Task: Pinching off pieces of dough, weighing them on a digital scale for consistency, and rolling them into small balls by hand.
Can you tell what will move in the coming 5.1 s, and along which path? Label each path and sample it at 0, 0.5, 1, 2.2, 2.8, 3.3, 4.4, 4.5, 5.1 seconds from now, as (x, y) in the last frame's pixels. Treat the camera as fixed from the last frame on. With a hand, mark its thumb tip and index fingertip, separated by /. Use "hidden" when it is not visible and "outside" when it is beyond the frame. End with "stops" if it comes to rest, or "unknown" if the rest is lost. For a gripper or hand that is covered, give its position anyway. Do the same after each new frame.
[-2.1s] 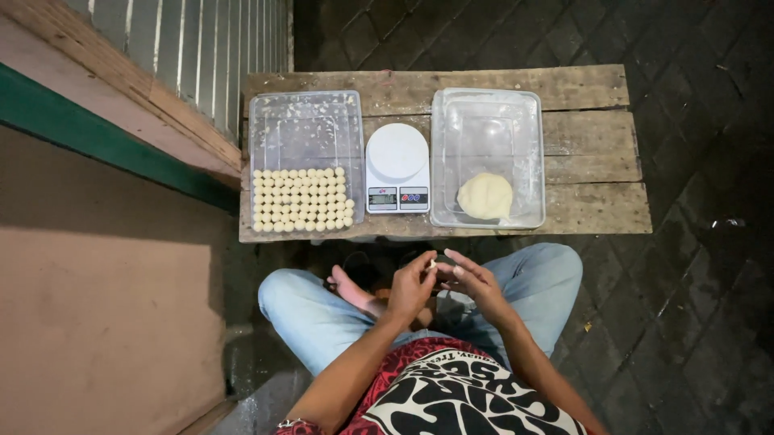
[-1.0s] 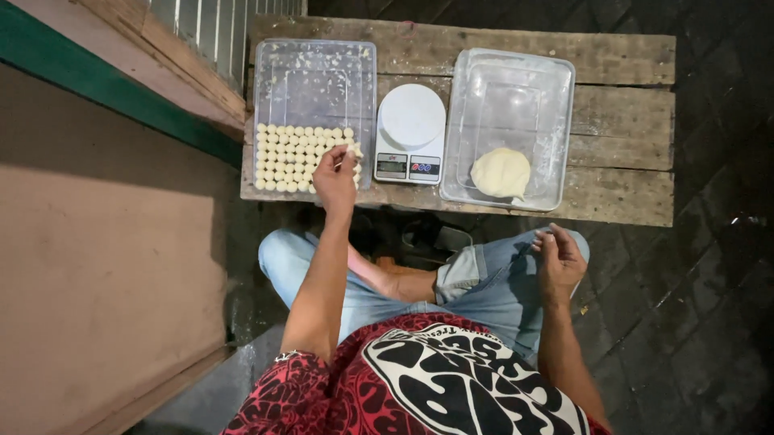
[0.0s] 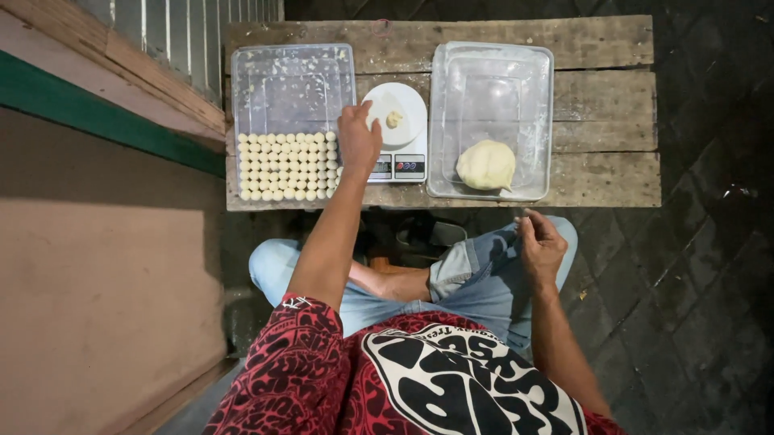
small dough piece: (394, 120) (396, 132) (431, 230) hidden hidden hidden hidden hidden (355, 181)
left hand: (378, 123)/(372, 104) (400, 135)/(403, 134) (429, 230)/(428, 221) (403, 200)/(412, 183) (385, 188)/(420, 196) (432, 226)/(435, 205) (418, 217)/(428, 213) (419, 210)/(429, 208) (365, 186)/(363, 175)
right hand: (525, 219)/(526, 209) (513, 221)/(514, 211) (428, 240)/(437, 224) (407, 234)/(404, 210) (391, 243)/(387, 193) (392, 259)/(375, 198) (415, 217)/(410, 169) (408, 226)/(407, 178) (453, 235)/(461, 207)

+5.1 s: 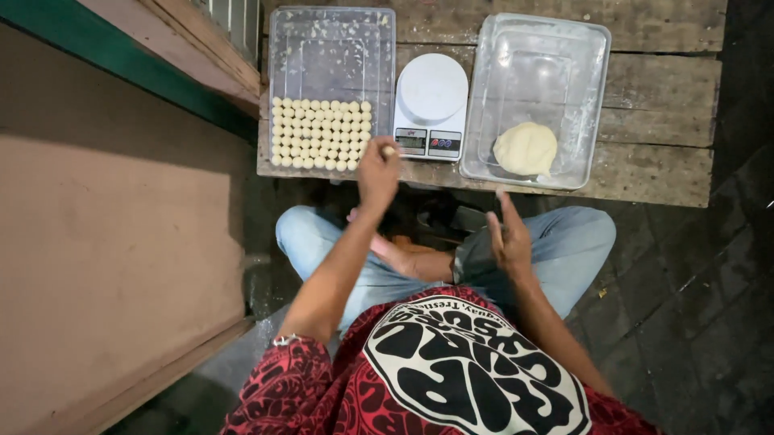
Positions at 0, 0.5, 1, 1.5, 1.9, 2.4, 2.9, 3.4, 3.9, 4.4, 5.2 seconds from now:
small dough piece: (388, 151) (386, 143) (384, 136) (382, 128) stops
small dough piece: hidden hidden hidden hidden hidden hidden (514, 187) (496, 183) (430, 94) (442, 97) (442, 97)
left hand: (401, 156)/(400, 145) (381, 135)/(376, 125) (386, 138)/(375, 126) (495, 189)/(507, 159) (519, 186)/(544, 163) (514, 183)/(539, 160) (497, 194)/(514, 161) (491, 190)/(492, 178) (428, 100)/(427, 89) (447, 187)/(450, 167) (447, 227)/(452, 220)
right hand: (486, 216)/(498, 189) (479, 220)/(483, 201) (483, 219)/(486, 203) (532, 176)/(561, 166) (534, 167)/(545, 169) (531, 178)/(538, 176) (526, 193)/(524, 187) (513, 203)/(513, 187) (508, 205)/(506, 192) (528, 191)/(535, 187) (538, 176)/(545, 173)

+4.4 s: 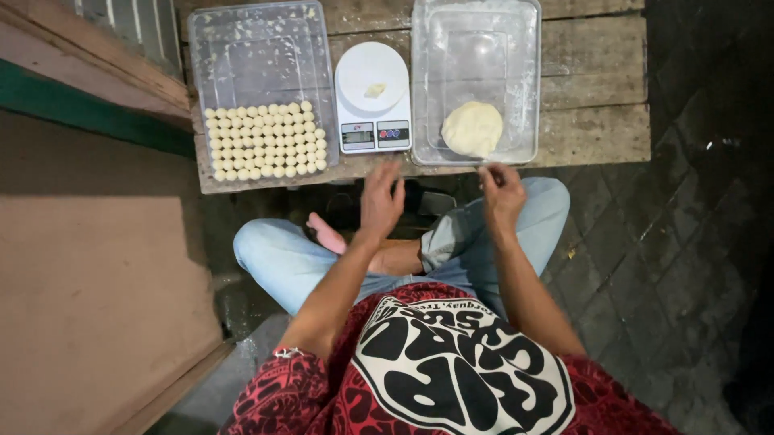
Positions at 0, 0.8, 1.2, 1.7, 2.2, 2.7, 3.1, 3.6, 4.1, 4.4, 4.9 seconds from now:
small dough piece: (375, 91) (375, 91) (375, 91) (375, 91) (374, 84) (425, 192) (422, 215) (421, 212) hidden hidden hidden
left hand: (400, 180)/(400, 159) (408, 219)/(412, 211) (406, 217)/(407, 208) (437, 189)/(433, 181) (376, 91)/(367, 80) (423, 193)/(419, 188) (417, 217)/(414, 205) (413, 201)/(417, 191) (409, 197)/(419, 179) (380, 174)/(420, 148) (403, 184)/(419, 189)
right hand: (481, 171)/(487, 166) (490, 153)/(496, 149) (492, 161)/(495, 157) (452, 185)/(441, 187) (456, 186)/(444, 181) (423, 209)/(429, 188) (428, 215)/(432, 204) (422, 217)/(426, 207) (390, 211)/(384, 174) (382, 226)/(366, 175) (390, 212)/(390, 154)

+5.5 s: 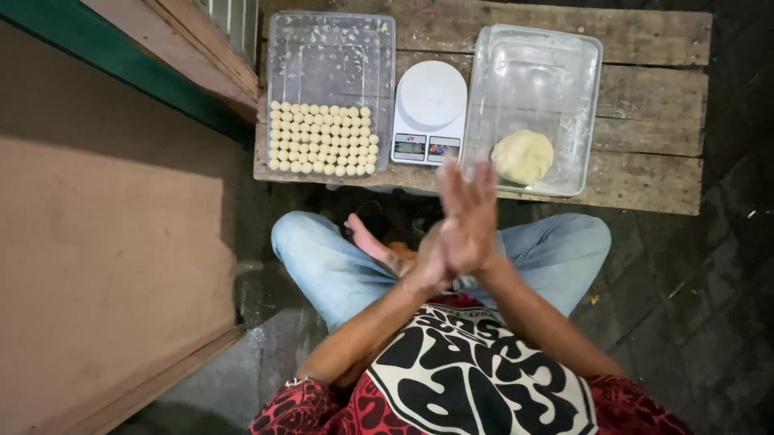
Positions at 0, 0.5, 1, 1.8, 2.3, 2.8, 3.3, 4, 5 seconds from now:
small dough piece: hidden hidden (376, 149) (372, 132) stops
left hand: (442, 189)/(464, 180) (449, 205)/(457, 202) (389, 150)/(383, 142) (384, 130)/(367, 126) (386, 127)/(360, 104) (387, 130)/(362, 105) (479, 213)/(488, 184) stops
right hand: (436, 228)/(438, 172) (462, 180)/(481, 134) (546, 221)/(565, 199) (550, 220)/(563, 204) (551, 222)/(563, 206) (553, 222)/(565, 208) (533, 195)/(557, 187) (519, 179)/(533, 174) (528, 175)/(537, 170)

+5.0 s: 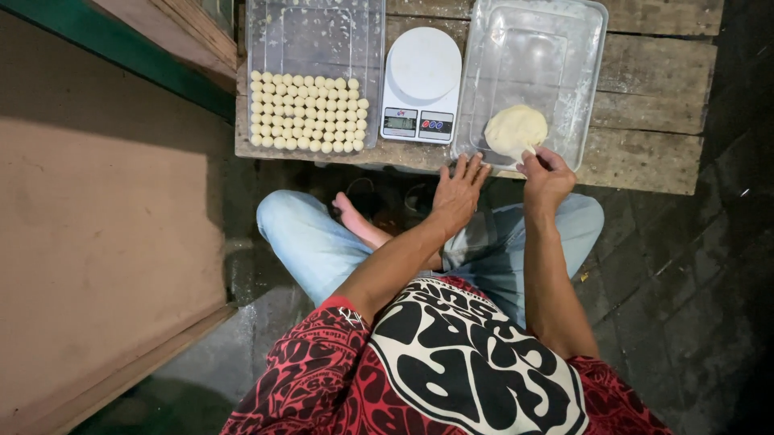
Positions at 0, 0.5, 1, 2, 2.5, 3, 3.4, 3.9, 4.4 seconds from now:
small dough piece: hidden hidden (523, 165) (505, 162) (507, 156) (449, 70) (441, 65) (433, 59) (433, 59)
left hand: (475, 191)/(488, 164) (498, 166)/(523, 140) (499, 168)/(520, 143) (502, 174)/(504, 158) (501, 150)/(500, 141) (457, 66)/(451, 60) (438, 54)/(436, 55) (453, 146)/(459, 128) (483, 190)/(497, 167)
right hand: (527, 153)/(537, 148) (520, 155)/(530, 150) (524, 166)/(536, 162) (533, 164)/(509, 162) (544, 169)/(525, 161) (534, 194)/(528, 185) (530, 198)/(523, 187) (527, 176)/(536, 172) (516, 166)/(529, 165)

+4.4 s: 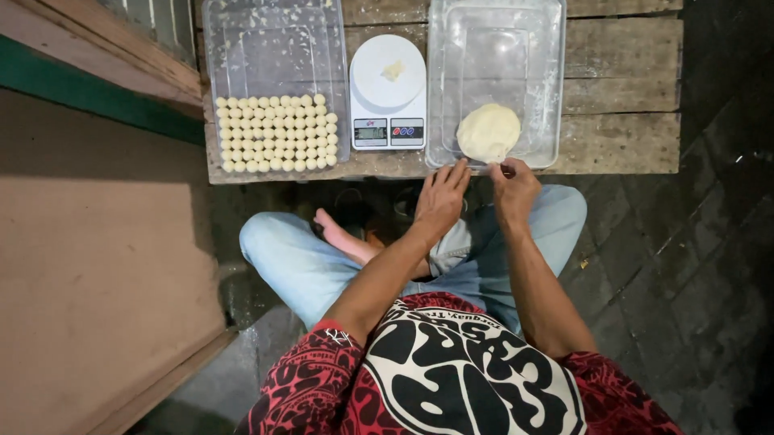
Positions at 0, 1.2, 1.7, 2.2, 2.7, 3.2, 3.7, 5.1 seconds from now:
small dough piece: (393, 71) (393, 71) (385, 64) (435, 176) (433, 213) (436, 218) hidden hidden
left hand: (459, 192)/(469, 168) (465, 193)/(465, 184) (386, 76)/(379, 59) (428, 174)/(431, 173) (429, 221)/(425, 209) (426, 217)/(428, 216) (411, 200)/(420, 186) (394, 191)/(422, 165)
right hand: (489, 164)/(500, 162) (476, 194)/(469, 187) (470, 200)/(463, 192) (442, 209)/(454, 186) (435, 218)/(439, 211) (437, 222)/(442, 213) (408, 230)/(413, 216) (395, 225)/(390, 169)

